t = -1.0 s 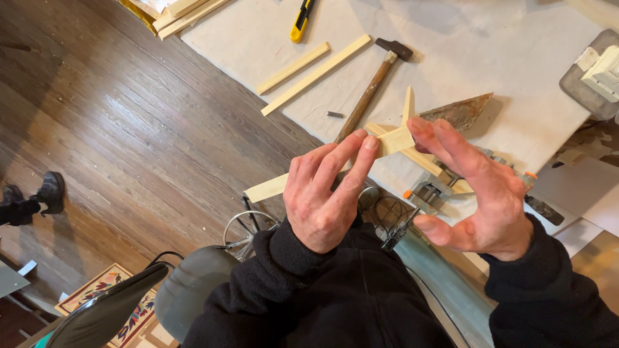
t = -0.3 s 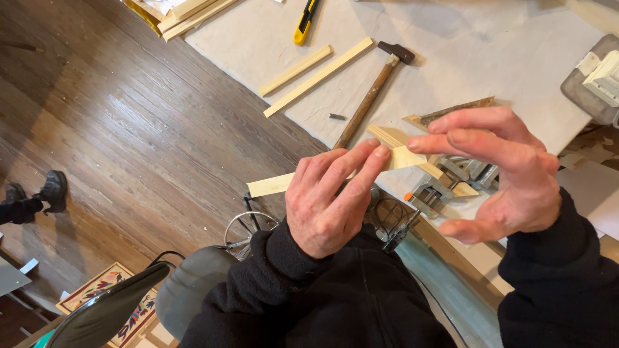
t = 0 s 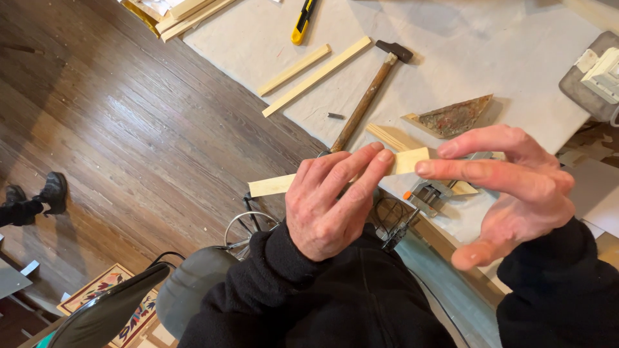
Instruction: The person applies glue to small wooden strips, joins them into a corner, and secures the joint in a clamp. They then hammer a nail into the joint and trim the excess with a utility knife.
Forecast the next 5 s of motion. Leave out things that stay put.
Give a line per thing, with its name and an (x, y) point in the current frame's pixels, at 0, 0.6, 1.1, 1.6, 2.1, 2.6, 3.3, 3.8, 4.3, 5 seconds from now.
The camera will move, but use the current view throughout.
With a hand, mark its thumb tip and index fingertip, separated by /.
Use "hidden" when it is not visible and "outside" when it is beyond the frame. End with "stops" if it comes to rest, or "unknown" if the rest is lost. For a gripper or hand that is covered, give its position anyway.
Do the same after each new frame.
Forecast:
long wooden strip with joined corner piece: (339, 172) (334, 176) (329, 181) (279, 94) (243, 62) (258, 45) (275, 8) stops
yellow and black utility knife: (305, 18) (305, 18) (305, 18) (305, 18) (305, 18) (305, 18) outside (377, 95) (479, 257) (506, 230)
left hand: (365, 186)/(386, 150) (357, 189)/(377, 153) (353, 191)/(374, 160) (199, 140)/(180, 121) (229, 110)/(215, 102) (238, 94)/(225, 87) (310, 29)/(296, 4) (342, 142)/(344, 124) (456, 291)/(437, 284) (436, 193)/(459, 178)
right hand: (450, 255)/(443, 158) (437, 272)/(456, 152) (451, 260)/(418, 151) (469, 160)/(473, 155) (458, 205)/(464, 211) (426, 199)/(433, 190) (454, 224)/(463, 219) (438, 236)/(442, 231) (471, 251)/(486, 230) (477, 216)/(491, 207)

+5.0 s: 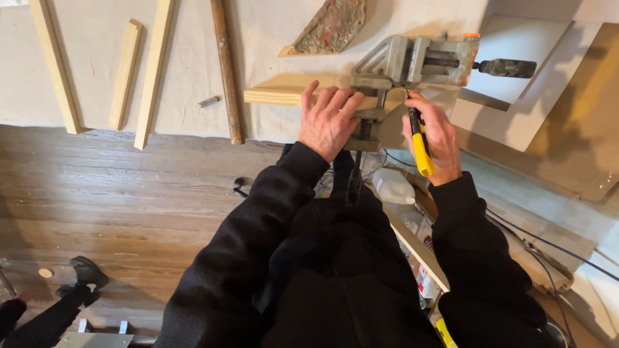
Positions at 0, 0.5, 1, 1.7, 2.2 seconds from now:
yellow and black utility knife: (419, 138) (404, 147) (405, 144) (404, 142) (412, 144)
right hand: (405, 119)/(410, 102) (394, 122)/(398, 107) (392, 120)/(396, 105) (393, 120)/(399, 106) (396, 120)/(403, 107)

